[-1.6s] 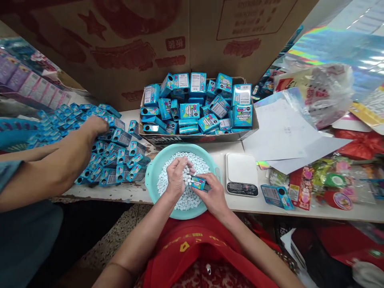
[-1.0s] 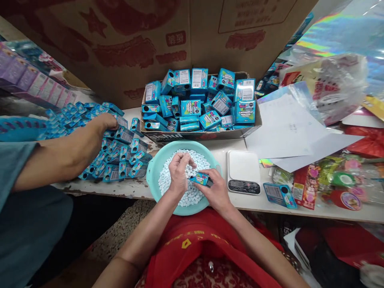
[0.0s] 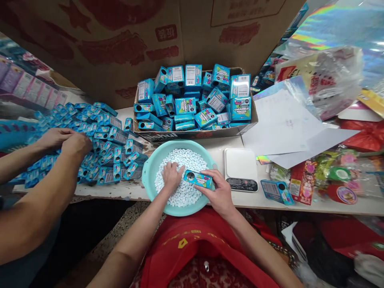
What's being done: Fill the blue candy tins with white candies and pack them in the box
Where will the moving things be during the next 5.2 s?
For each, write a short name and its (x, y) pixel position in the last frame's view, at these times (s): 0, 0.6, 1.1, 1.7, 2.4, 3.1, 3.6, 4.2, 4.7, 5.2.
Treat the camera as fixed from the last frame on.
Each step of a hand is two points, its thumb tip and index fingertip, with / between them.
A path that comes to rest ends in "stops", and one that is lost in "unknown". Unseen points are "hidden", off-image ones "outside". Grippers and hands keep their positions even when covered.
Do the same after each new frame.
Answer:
blue candy tin: (198, 179) (194, 183) (193, 179) (195, 178) (199, 177) (199, 176) (194, 176) (207, 169) (244, 159) (244, 158)
blue candy tin: (185, 106) (185, 106) (185, 106) (185, 106) (185, 106) (185, 106) (185, 106) (185, 106) (186, 106) (176, 111)
handful of white candies: (181, 174) (178, 178) (177, 170) (179, 170) (179, 170) (179, 171) (178, 167) hidden hidden hidden
left hand: (182, 168)/(179, 167) (176, 164)/(176, 169) (176, 156)/(174, 161) (175, 151)/(179, 160) (166, 149)/(172, 151) (177, 158)/(178, 163) (175, 151)/(172, 162) (177, 128)/(179, 125) (179, 120)/(181, 113) (173, 119)/(168, 111)
right hand: (195, 184)/(199, 173) (189, 187)/(190, 178) (188, 183)/(190, 174) (189, 181)/(190, 171) (197, 183)/(202, 171) (196, 181)/(200, 171) (191, 181)/(195, 171) (212, 173)/(217, 162) (245, 161)/(257, 155) (234, 166)/(243, 158)

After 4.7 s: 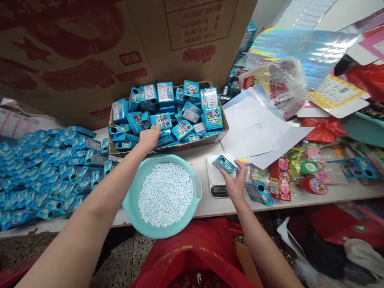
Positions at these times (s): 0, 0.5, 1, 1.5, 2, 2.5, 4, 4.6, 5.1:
blue candy tin: (161, 122) (147, 130) (165, 179) (162, 211) (181, 218) (188, 195) (162, 194) (160, 189) (174, 191)
handful of white candies: hidden hidden hidden hidden hidden (165, 192) (151, 191) (148, 186) (152, 189)
left hand: (156, 136)/(158, 128) (145, 138)/(140, 130) (156, 182)/(161, 182) (166, 195)/(167, 198) (168, 184)/(163, 182) (164, 178)/(165, 183) (142, 170)/(147, 177) (141, 167)/(147, 170) (181, 189)/(179, 186)
right hand: (223, 168)/(233, 161) (209, 178)/(216, 169) (188, 182)/(190, 169) (158, 232)/(159, 205) (184, 204)/(189, 192) (184, 200)/(188, 185) (160, 197)/(162, 185) (157, 193)/(162, 182) (173, 197)/(178, 185)

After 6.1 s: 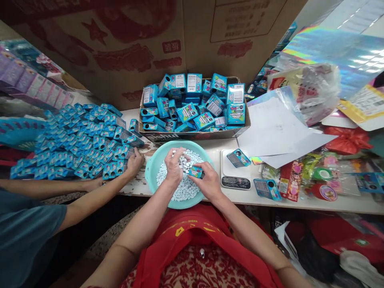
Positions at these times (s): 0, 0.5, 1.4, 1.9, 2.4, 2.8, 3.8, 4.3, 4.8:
blue candy tin: (239, 158) (239, 158) (239, 158) (239, 158) (239, 158) (239, 157) (129, 153) (133, 157) (134, 157)
blue candy tin: (195, 171) (195, 171) (191, 169) (195, 173) (239, 197) (255, 197) (240, 163) stops
handful of white candies: (184, 164) (187, 165) (185, 164) (173, 153) hidden hidden hidden hidden hidden
left hand: (183, 147)/(182, 152) (186, 146)/(186, 155) (180, 143)/(183, 155) (174, 139)/(175, 150) (224, 151)/(218, 156) (240, 159)/(240, 155) (129, 158)/(125, 161) (131, 158)/(127, 160) unknown
right hand: (190, 174)/(193, 165) (192, 173)/(195, 165) (187, 171)/(190, 162) (193, 177)/(197, 168) (238, 199)/(242, 192) (256, 194)/(260, 192) (239, 166)/(257, 162) (235, 177)/(253, 171) (239, 190)/(242, 188)

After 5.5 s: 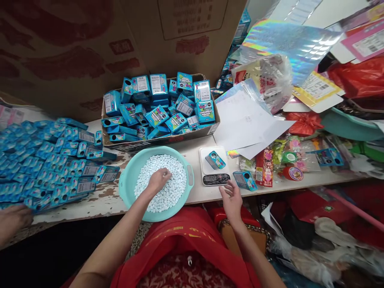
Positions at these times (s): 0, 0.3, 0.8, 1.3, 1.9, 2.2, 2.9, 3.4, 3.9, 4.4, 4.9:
blue candy tin: (215, 160) (213, 158) (102, 162) (116, 160) (115, 164) stops
blue candy tin: (245, 181) (245, 181) (245, 181) (243, 179) (181, 175) (163, 184) (164, 184) (163, 185) (167, 180) (167, 179) (160, 181)
handful of white candies: hidden hidden hidden hidden (164, 182) (146, 181) (150, 180) (150, 183) (148, 184) (147, 185) (145, 178)
left hand: (170, 173)/(170, 175) (177, 171)/(177, 161) (107, 165)/(92, 159) (129, 164)/(127, 160) (168, 180)/(166, 182) (146, 169)/(148, 172) (146, 166)/(148, 173) (147, 167)/(151, 173) (157, 179)/(154, 178) (149, 173)/(149, 176) (139, 165)/(138, 167)
right hand: (220, 185)/(226, 180) (209, 161)/(215, 156) (229, 174)/(253, 166) (236, 178)/(248, 178) (177, 178)/(184, 168) (163, 187)/(164, 180) (161, 188)/(162, 179) (161, 188)/(161, 179) (165, 185)/(168, 175) (166, 183)/(168, 174) (159, 186)/(159, 177)

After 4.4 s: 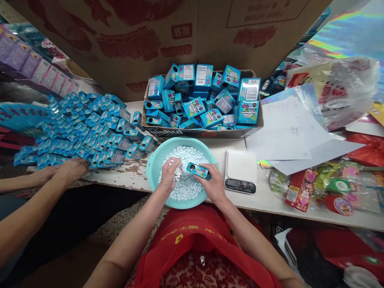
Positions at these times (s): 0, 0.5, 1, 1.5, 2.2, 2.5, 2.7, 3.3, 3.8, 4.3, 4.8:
blue candy tin: (197, 170) (192, 171) (192, 170) (192, 171) (191, 171) (193, 170) (197, 171) (244, 170) (249, 168) stops
blue candy tin: (191, 123) (191, 123) (191, 123) (191, 123) (191, 123) (191, 123) (191, 123) (191, 123) (193, 120) (193, 144) (193, 192)
handful of white candies: (177, 170) (181, 163) (183, 165) (186, 167) hidden hidden hidden hidden hidden hidden hidden
left hand: (181, 160)/(179, 163) (178, 149)/(176, 152) (180, 147)/(181, 156) (183, 147)/(184, 158) (181, 147)/(183, 162) (179, 145)/(182, 159) (187, 150)/(185, 158) (189, 133)/(190, 130) (191, 121)/(193, 118) (182, 145)/(182, 143) (198, 157)/(197, 152)
right hand: (196, 174)/(198, 166) (190, 175)/(191, 166) (190, 174)/(191, 166) (190, 175)/(191, 167) (190, 174)/(191, 166) (192, 174)/(194, 165) (196, 175)/(199, 167) (241, 172)/(248, 165) (253, 176)/(272, 171) (211, 171)/(223, 157) (194, 198)/(196, 185)

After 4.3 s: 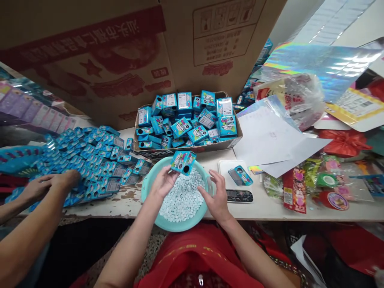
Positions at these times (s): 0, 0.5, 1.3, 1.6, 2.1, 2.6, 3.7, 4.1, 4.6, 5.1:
blue candy tin: (183, 162) (187, 210) (188, 192) (180, 194) (183, 190) (181, 189) (190, 184) (183, 187) stops
left hand: (172, 165)/(172, 163) (191, 173)/(190, 169) (172, 176)/(171, 178) (166, 173)/(165, 175) (168, 169)/(169, 177) (168, 168)/(170, 177) (175, 179)/(174, 186) (167, 169)/(167, 174) (171, 167)/(172, 174) (174, 166)/(174, 174)
right hand: (201, 186)/(210, 171) (189, 217)/(189, 203) (186, 196)/(188, 188) (178, 197)/(178, 188) (179, 194)/(180, 186) (177, 192)/(179, 184) (188, 187)/(191, 180) (179, 192)/(181, 183) stops

